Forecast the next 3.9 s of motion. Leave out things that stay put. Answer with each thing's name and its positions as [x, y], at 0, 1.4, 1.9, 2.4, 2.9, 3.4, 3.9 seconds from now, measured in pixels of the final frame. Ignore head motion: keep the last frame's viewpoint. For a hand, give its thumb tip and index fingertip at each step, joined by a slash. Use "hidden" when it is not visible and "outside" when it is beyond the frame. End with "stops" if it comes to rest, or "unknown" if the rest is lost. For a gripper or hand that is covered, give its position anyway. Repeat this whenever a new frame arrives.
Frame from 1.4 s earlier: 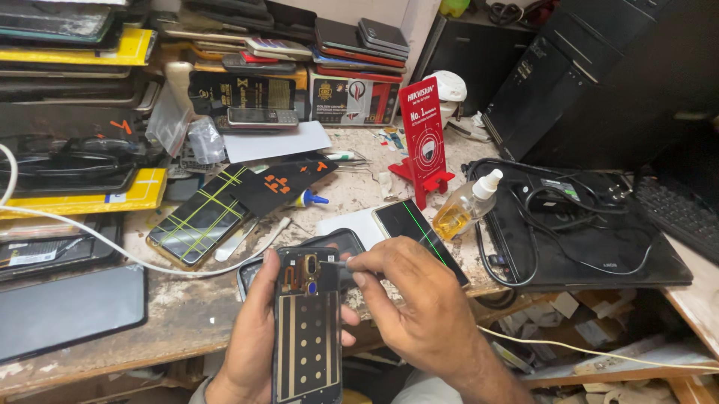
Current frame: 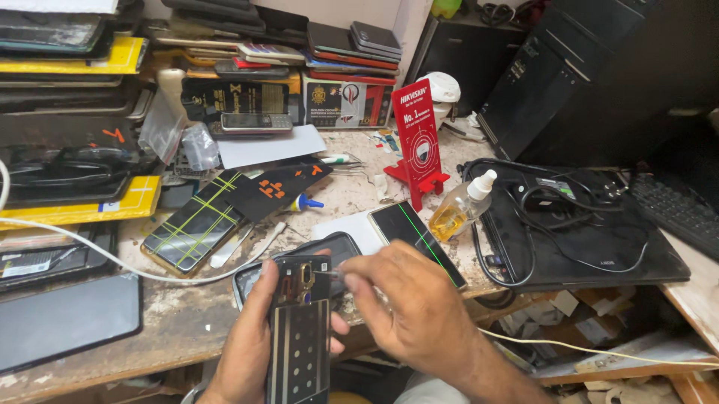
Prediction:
small gray precision screwdriver: [346, 274] [347, 270] [359, 263] [353, 267] [349, 268] [360, 262] [370, 272]
left hand: [264, 267]/[329, 257] [259, 263]/[327, 253] [249, 259]/[321, 257] [251, 258]/[321, 254] [255, 256]/[335, 271] [245, 260]/[319, 259] [267, 262]/[342, 267]
right hand: [350, 285]/[349, 268] [353, 281]/[355, 259] [367, 277]/[366, 256] [361, 282]/[363, 263] [357, 280]/[360, 263] [369, 273]/[374, 257] [377, 286]/[375, 268]

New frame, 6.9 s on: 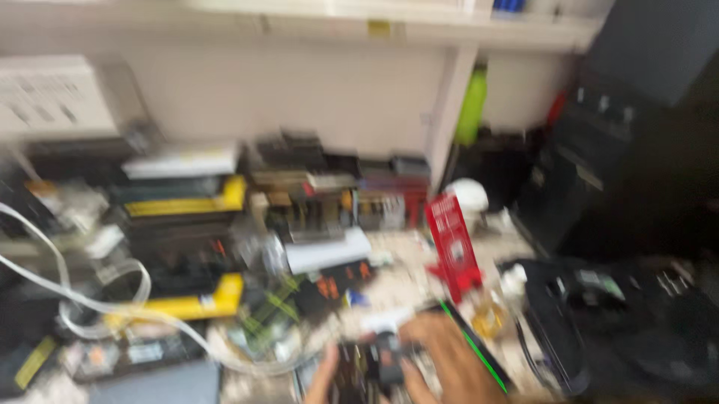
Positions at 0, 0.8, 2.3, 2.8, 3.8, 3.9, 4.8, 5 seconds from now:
smartphone with exposed back: [359, 391] outside outside outside outside outside outside outside
small gray precision screwdriver: hidden [402, 368] [385, 364] [386, 363] [403, 367] [404, 368] [377, 366] [373, 363]
left hand: [332, 344]/[377, 330] [323, 355]/[393, 364] [328, 362]/[378, 343] [326, 365]/[374, 346] [320, 361]/[387, 372] [323, 362]/[388, 371] [329, 363]/[374, 342] [330, 366]/[373, 343]
right hand: [409, 364]/[408, 335] [412, 378]/[407, 360] [390, 374]/[384, 347] [399, 379]/[396, 353] [410, 377]/[402, 362] [412, 382]/[405, 365] [384, 381]/[384, 363] [379, 375]/[381, 360]

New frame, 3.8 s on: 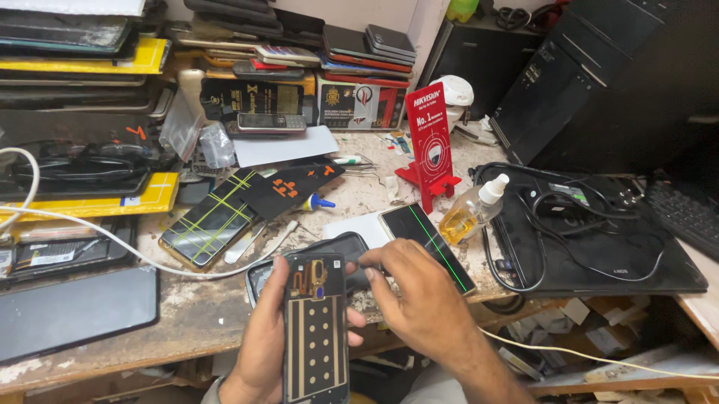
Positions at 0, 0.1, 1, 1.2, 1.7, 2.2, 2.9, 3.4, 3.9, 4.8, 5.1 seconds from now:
small gray precision screwdriver: [368, 267] [369, 268] [341, 267] [338, 264] [344, 264] [347, 258] [351, 255] [352, 252] [360, 250] [347, 258] [348, 255]
left hand: [278, 261]/[350, 271] [280, 261]/[351, 270] [287, 262]/[338, 242] [289, 265]/[336, 243] [293, 268]/[347, 273] [287, 260]/[345, 269] [288, 248]/[344, 233] [286, 253]/[336, 238] [278, 254]/[335, 250] [288, 254]/[337, 242] [292, 246]/[347, 232]
right hand: [376, 276]/[368, 262] [378, 281]/[371, 265] [349, 282]/[349, 264] [344, 276]/[347, 261] [346, 276]/[337, 253] [345, 271]/[343, 245] [353, 270]/[351, 242] [347, 271]/[352, 240] [368, 269]/[366, 254] [347, 274]/[351, 252] [353, 270]/[350, 247]

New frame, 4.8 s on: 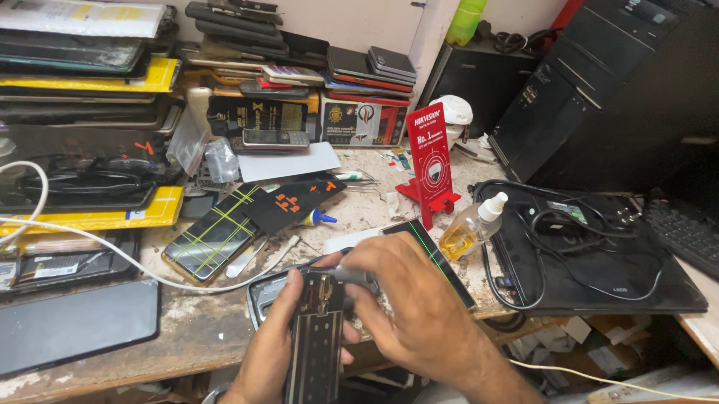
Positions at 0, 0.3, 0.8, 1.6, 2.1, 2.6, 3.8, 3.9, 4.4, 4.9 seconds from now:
small gray precision screwdriver: [349, 275] [350, 271] [348, 270] [374, 268] [381, 287] [361, 321] [354, 308] stops
left hand: [290, 269]/[338, 258] [294, 262]/[348, 248] [285, 270]/[334, 256] [268, 271]/[341, 271] [277, 282]/[351, 283] [255, 277]/[332, 271] [264, 271]/[349, 280] [266, 273]/[346, 280] [309, 295]/[341, 284] [297, 295]/[338, 289]
right hand: [348, 290]/[353, 269] [355, 286]/[352, 264] [350, 291]/[348, 260] [383, 284]/[376, 265] [396, 308]/[389, 289] [372, 332]/[376, 316] [369, 322]/[367, 303] [369, 322]/[367, 303] [371, 326]/[370, 306] [374, 316]/[374, 299]

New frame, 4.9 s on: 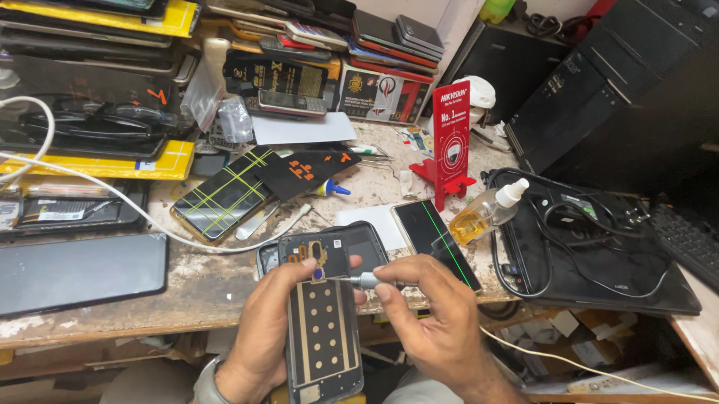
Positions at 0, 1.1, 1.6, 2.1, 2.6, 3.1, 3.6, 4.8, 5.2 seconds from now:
smartphone with exposed back: [320, 315] [321, 316] [326, 318] [323, 313] [319, 302] [319, 297] [313, 297] [322, 276] [266, 243]
small gray precision screwdriver: [368, 281] [369, 287] [363, 283] [362, 275] [362, 260] [363, 260] [369, 252] [371, 272] [375, 293]
left hand: [305, 262]/[345, 261] [318, 267]/[352, 259] [328, 269]/[347, 258] [327, 259]/[345, 252] [316, 250]/[340, 239] [312, 249]/[335, 236] [305, 241]/[343, 244] [308, 248]/[358, 250] [227, 217]/[296, 213]
right hand: [383, 289]/[385, 273] [382, 299]/[386, 284] [363, 296]/[368, 273] [372, 296]/[357, 257] [361, 278]/[358, 248] [361, 274]/[367, 241] [392, 268]/[383, 253] [387, 293]/[395, 275] [396, 301]/[395, 289]

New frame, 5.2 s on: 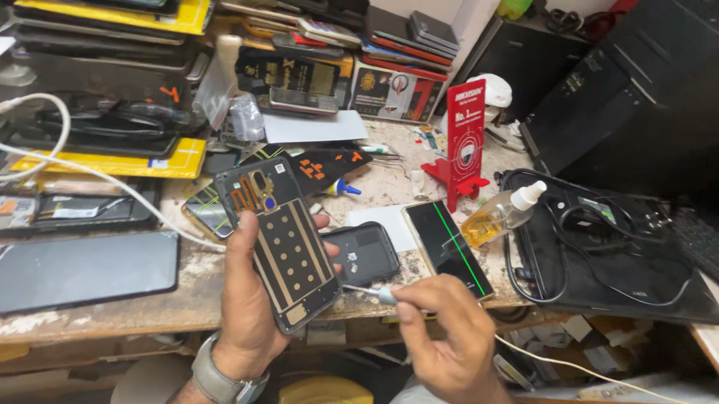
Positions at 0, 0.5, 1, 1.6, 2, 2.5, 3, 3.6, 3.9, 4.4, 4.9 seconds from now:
smartphone with exposed back: [277, 241] [278, 243] [278, 241] [286, 241] [286, 237] [289, 236] [286, 234] [287, 233] [284, 236] [319, 244] [313, 243]
small gray precision screwdriver: [386, 294] [375, 300] [375, 298] [368, 299] [374, 297] [375, 291] [371, 288] [372, 292] [388, 276] [382, 274] [401, 274]
left hand: [239, 215]/[307, 211] [246, 221]/[311, 216] [249, 221]/[308, 213] [249, 216]/[313, 211] [248, 210]/[316, 211] [251, 208]/[319, 209] [248, 206]/[312, 207] [250, 205]/[314, 207] [246, 206]/[312, 212] [294, 211]/[346, 227] [283, 209]/[337, 223]
right hand: [408, 303]/[406, 290] [387, 308]/[387, 296] [385, 309]/[385, 294] [371, 318]/[373, 288] [378, 313]/[378, 288] [383, 304]/[382, 285] [384, 298]/[382, 276] [377, 307]/[380, 291] [391, 290]/[394, 275] [384, 286]/[387, 270] [402, 287]/[407, 272]

